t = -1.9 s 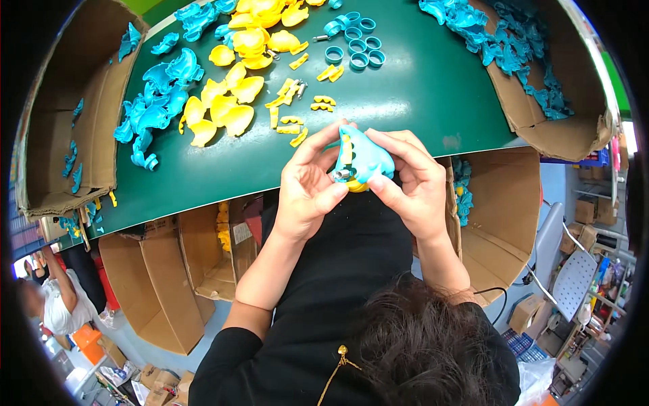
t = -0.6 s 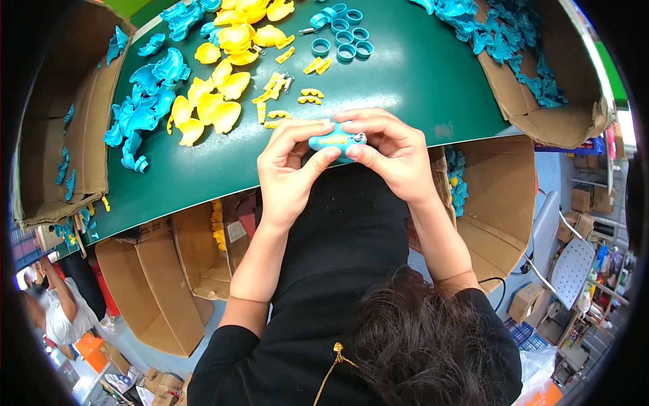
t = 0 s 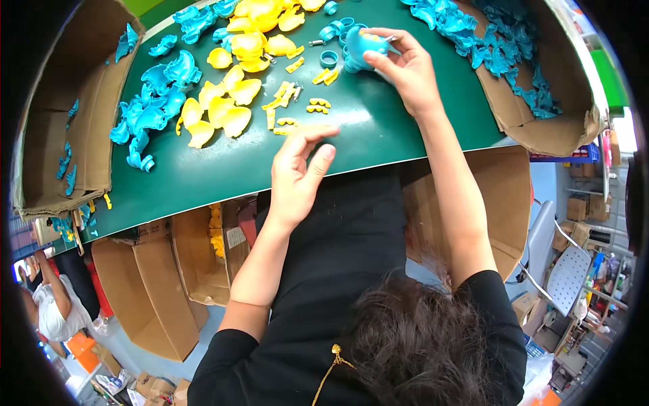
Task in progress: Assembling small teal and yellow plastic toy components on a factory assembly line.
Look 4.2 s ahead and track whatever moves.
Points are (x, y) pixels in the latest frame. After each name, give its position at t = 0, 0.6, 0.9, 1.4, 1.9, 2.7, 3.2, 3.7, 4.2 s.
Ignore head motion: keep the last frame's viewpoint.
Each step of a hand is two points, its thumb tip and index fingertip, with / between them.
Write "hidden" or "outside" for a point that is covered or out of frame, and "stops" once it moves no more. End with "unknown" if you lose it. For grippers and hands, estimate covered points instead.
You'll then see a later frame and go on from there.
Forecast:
teal and yellow toy dinosaur head: (365, 47) (352, 47) (474, 133) hidden hidden hidden hidden hidden hidden
teal half shell: hidden hidden hidden (188, 69) (319, 156) (316, 154) (313, 153) (317, 164) (320, 163)
yellow toy teeth strip: (317, 109) (317, 109) (317, 109) (318, 106) (337, 122) (322, 142) (320, 144) (332, 162) (332, 164)
small metal pin: (297, 92) (297, 92) (297, 92) (297, 92) (297, 92) (297, 92) (297, 92) (315, 121) (330, 146)
left hand: (332, 149)/(332, 128) (250, 133)/(253, 121) (186, 73)/(177, 68) (197, 77)/(192, 75) (318, 180)/(321, 169) (320, 176)/(321, 164) (322, 174)/(322, 163) (313, 187)/(317, 177) (323, 188)/(322, 173)
right hand: (367, 55)/(371, 32) (353, 64)/(358, 40) (469, 132)/(472, 125) (328, 108)/(327, 100) (343, 130)/(341, 119) (331, 149)/(325, 137) (337, 152)/(324, 137) (303, 96)/(299, 85) (334, 143)/(331, 141)

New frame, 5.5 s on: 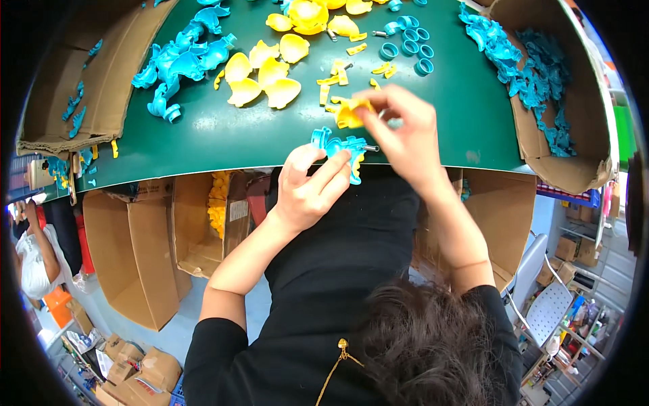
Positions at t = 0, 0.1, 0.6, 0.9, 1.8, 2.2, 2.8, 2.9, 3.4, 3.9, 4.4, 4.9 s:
teal half shell: (342, 151) (339, 149) (342, 149) (366, 152) (396, 148) (399, 154) (389, 159) (386, 155) (393, 171) (384, 149) (378, 152) (391, 158)
yellow toy teeth strip: (357, 165) (357, 167) (358, 165) (384, 163) (392, 128) (395, 142) hidden hidden hidden hidden hidden hidden
small metal pin: (371, 148) hidden hidden hidden (372, 125) (384, 153) (391, 169) (389, 161) (372, 145) (407, 139) (390, 138) (372, 137)
yellow curved jaw piece: (351, 112) (346, 137) (349, 132) (369, 131) (385, 157) (408, 174) (401, 184) (400, 179) (408, 159) (401, 149) (394, 139) (406, 146)
teal half shell: hidden hidden hidden hidden (452, 117) (437, 125) (405, 160) (403, 155) (406, 142) (394, 132) (385, 124) (396, 131)
left hand: (339, 171)/(343, 167) (339, 170)/(344, 165) (341, 168)/(346, 163) (356, 203)/(341, 166) (368, 141)/(391, 122) (403, 182)/(391, 116) (397, 187)/(390, 115) (398, 180)/(391, 114) (377, 159)/(382, 123) (388, 155)/(388, 127) (361, 142)/(360, 120) (366, 149)/(367, 122)
right hand: (354, 102)/(355, 90) (356, 135)/(358, 127) (360, 140)/(365, 135) (384, 142)/(381, 126) (455, 99)/(441, 95) (430, 141)/(442, 113) (403, 181)/(408, 140) (397, 178)/(401, 138) (398, 190)/(417, 151) (395, 159)/(401, 122) (385, 170)/(406, 111) (398, 177)/(421, 122)

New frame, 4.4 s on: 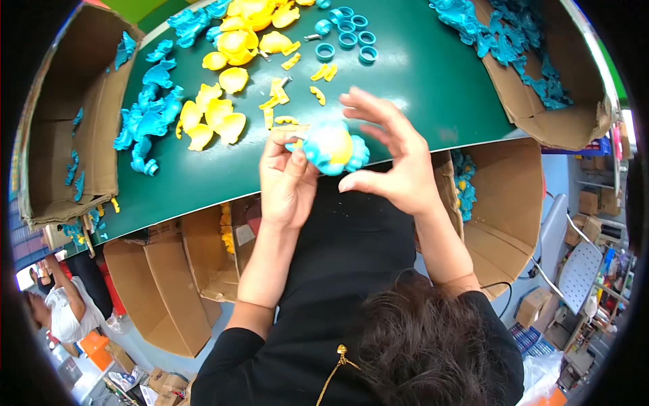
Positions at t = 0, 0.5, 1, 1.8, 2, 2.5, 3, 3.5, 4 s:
teal half shell: (327, 162) (342, 164) (373, 35) hidden hidden hidden hidden hidden hidden
small metal pin: (337, 144) (317, 149) hidden hidden hidden hidden hidden hidden hidden
yellow curved jaw piece: (337, 145) (353, 149) hidden hidden hidden hidden hidden hidden hidden
teal half shell: (327, 132) (342, 134) (374, 27) hidden hidden hidden hidden hidden hidden
teal half shell: hidden hidden hidden (168, 98) (154, 98) (320, 161) (329, 166) (335, 149) (334, 149)
yellow toy teeth strip: (287, 120) (287, 120) (287, 120) (287, 120) (287, 120) (341, 134) (344, 140) (342, 145) (342, 147)
left hand: (305, 158)/(301, 135) (312, 163)/(310, 134) (352, 151)/(349, 133) (166, 111)/(164, 102) (170, 87)/(158, 88) (323, 188)/(320, 164) (325, 187)/(328, 165) (343, 176)/(343, 158) (333, 174)/(336, 160)
right hand: (339, 179)/(345, 111) (352, 183)/(360, 119) (369, 46)/(376, 18) (438, 136)/(439, 125) (313, 117)/(314, 112) (356, 136)/(353, 124) (359, 141)/(357, 132) (355, 151)/(355, 146) (358, 149)/(354, 139)

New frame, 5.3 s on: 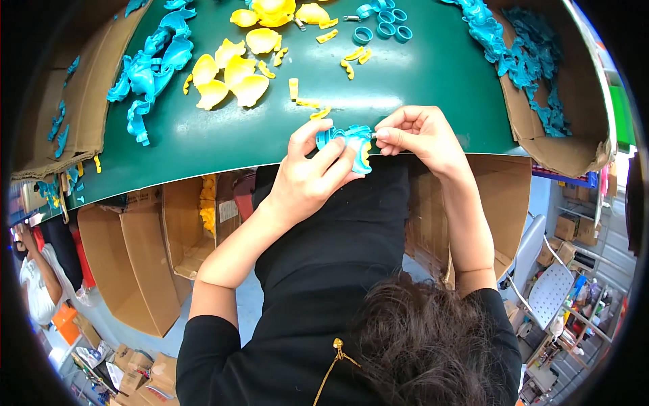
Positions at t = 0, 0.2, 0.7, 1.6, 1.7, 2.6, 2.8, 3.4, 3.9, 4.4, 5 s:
teal half shell: (350, 145) (348, 146) (344, 146) (340, 135) (341, 135) (340, 135) (338, 136) (373, 144) (379, 160) (364, 156) (343, 141)
yellow toy teeth strip: (366, 153) (363, 155) (359, 157) (357, 157) (358, 156) (355, 157) (355, 156) (390, 149) (385, 140) (363, 138) (328, 127)
small metal pin: (373, 135) (370, 135) (371, 137) hidden hidden hidden hidden hidden (363, 124) (337, 144) (318, 146)
yellow curved jaw piece: (312, 14) (312, 14) (312, 14) (346, 121) (349, 123) (352, 126) (348, 126) (380, 118) (363, 156) (359, 173) (353, 160)
teal half shell: hidden hidden hidden hidden hidden hidden hidden hidden (478, 36) (417, 99) (358, 122)
teal half shell: hidden hidden hidden hidden hidden hidden hidden hidden (480, 20) (457, 35) (456, 36)
left hand: (349, 170)/(350, 151) (349, 168)/(349, 149) (348, 172)/(348, 151) (339, 160)/(347, 146) (340, 161)/(348, 148) (338, 157)/(348, 149) (338, 156)/(347, 148) (324, 151)/(338, 130) (341, 147)/(365, 124) (345, 174)/(370, 120) (347, 178)/(326, 104)
right hand: (378, 132)/(375, 132) (375, 130)/(375, 130) (346, 84)/(351, 85) (358, 123)/(359, 114) (358, 126)/(361, 119) (361, 126)/(364, 121) (356, 121)/(360, 117) (380, 129)/(374, 110) (473, 45)/(471, 33) (432, 99)/(428, 84) (382, 141)/(374, 114)

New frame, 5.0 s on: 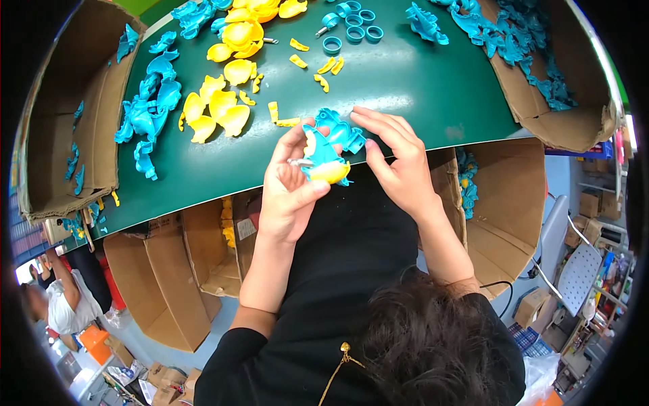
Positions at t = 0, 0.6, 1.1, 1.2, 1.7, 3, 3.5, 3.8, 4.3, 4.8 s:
teal half shell: (324, 154) (302, 170) (320, 165) (320, 166) (322, 169) (332, 182) (333, 173) (333, 153) (337, 29) (380, 40)
yellow toy teeth strip: (309, 143) (289, 158) (325, 153) (325, 154) (328, 159) hidden hidden (330, 147) hidden hidden
small metal pin: (301, 162) (273, 178) (321, 180) (323, 179) (317, 182) (292, 154) (313, 154) (355, 145) hidden hidden
yellow curved jaw piece: (331, 173) (304, 191) (333, 187) (334, 187) (334, 193) (329, 164) (347, 158) hidden hidden hidden
teal half shell: (342, 132) (378, 120) (348, 159) (349, 160) (349, 162) (336, 144) (337, 142) (342, 134) (337, 19) (381, 31)
left hand: (330, 190)/(306, 121) (290, 204)/(288, 132) (343, 199)/(312, 123) (344, 198)/(312, 123) (342, 199)/(318, 126) (298, 169)/(304, 141) (314, 176)/(306, 145) (337, 160)/(327, 139) (330, 147)/(329, 131) (182, 124)/(184, 103)
right hand: (370, 147)/(355, 121) (398, 106)/(399, 81) (339, 187)/(340, 130) (336, 186)/(338, 132) (336, 190)/(337, 137) (331, 199)/(343, 139) (349, 193)/(351, 134) (342, 162)/(335, 134) (335, 24)/(331, 10) (399, 33)/(387, 22)

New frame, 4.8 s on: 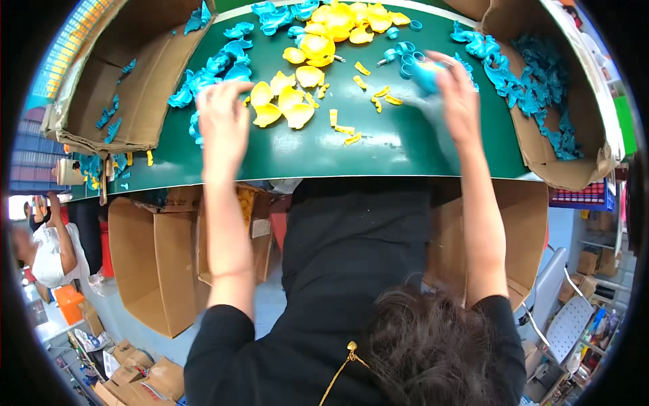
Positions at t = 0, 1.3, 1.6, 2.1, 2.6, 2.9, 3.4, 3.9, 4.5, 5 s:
yellow toy teeth strip: (345, 129) (373, 150) (364, 148) (366, 166) (363, 166) (364, 167) (364, 166) (362, 172) stops
small metal pin: (339, 59) (339, 59) (339, 59) (339, 59) (371, 145) (372, 150) (371, 150) (376, 160) hidden hidden
yellow curved jaw piece: (309, 76) (309, 76) (309, 76) (309, 76) (309, 76) (309, 76) (309, 76) (305, 77) (360, 140) (358, 141)
left hand: (241, 106)/(250, 87) (352, 177)/(355, 164) (360, 177)/(363, 163) (345, 187)/(350, 172) (353, 185)/(351, 166) (354, 186)/(353, 166) (354, 184)/(354, 167) (360, 177)/(353, 165) (353, 175)/(358, 163) (352, 173)/(356, 163)
right hand: (443, 74)/(434, 64) (381, 157)/(382, 149) (375, 157)/(375, 150) (356, 56)/(359, 51) (375, 143)/(371, 138) (378, 151)/(375, 148) (374, 148)/(376, 148) (308, 73)/(319, 66) (368, 141)/(366, 131) (365, 143)/(375, 144)

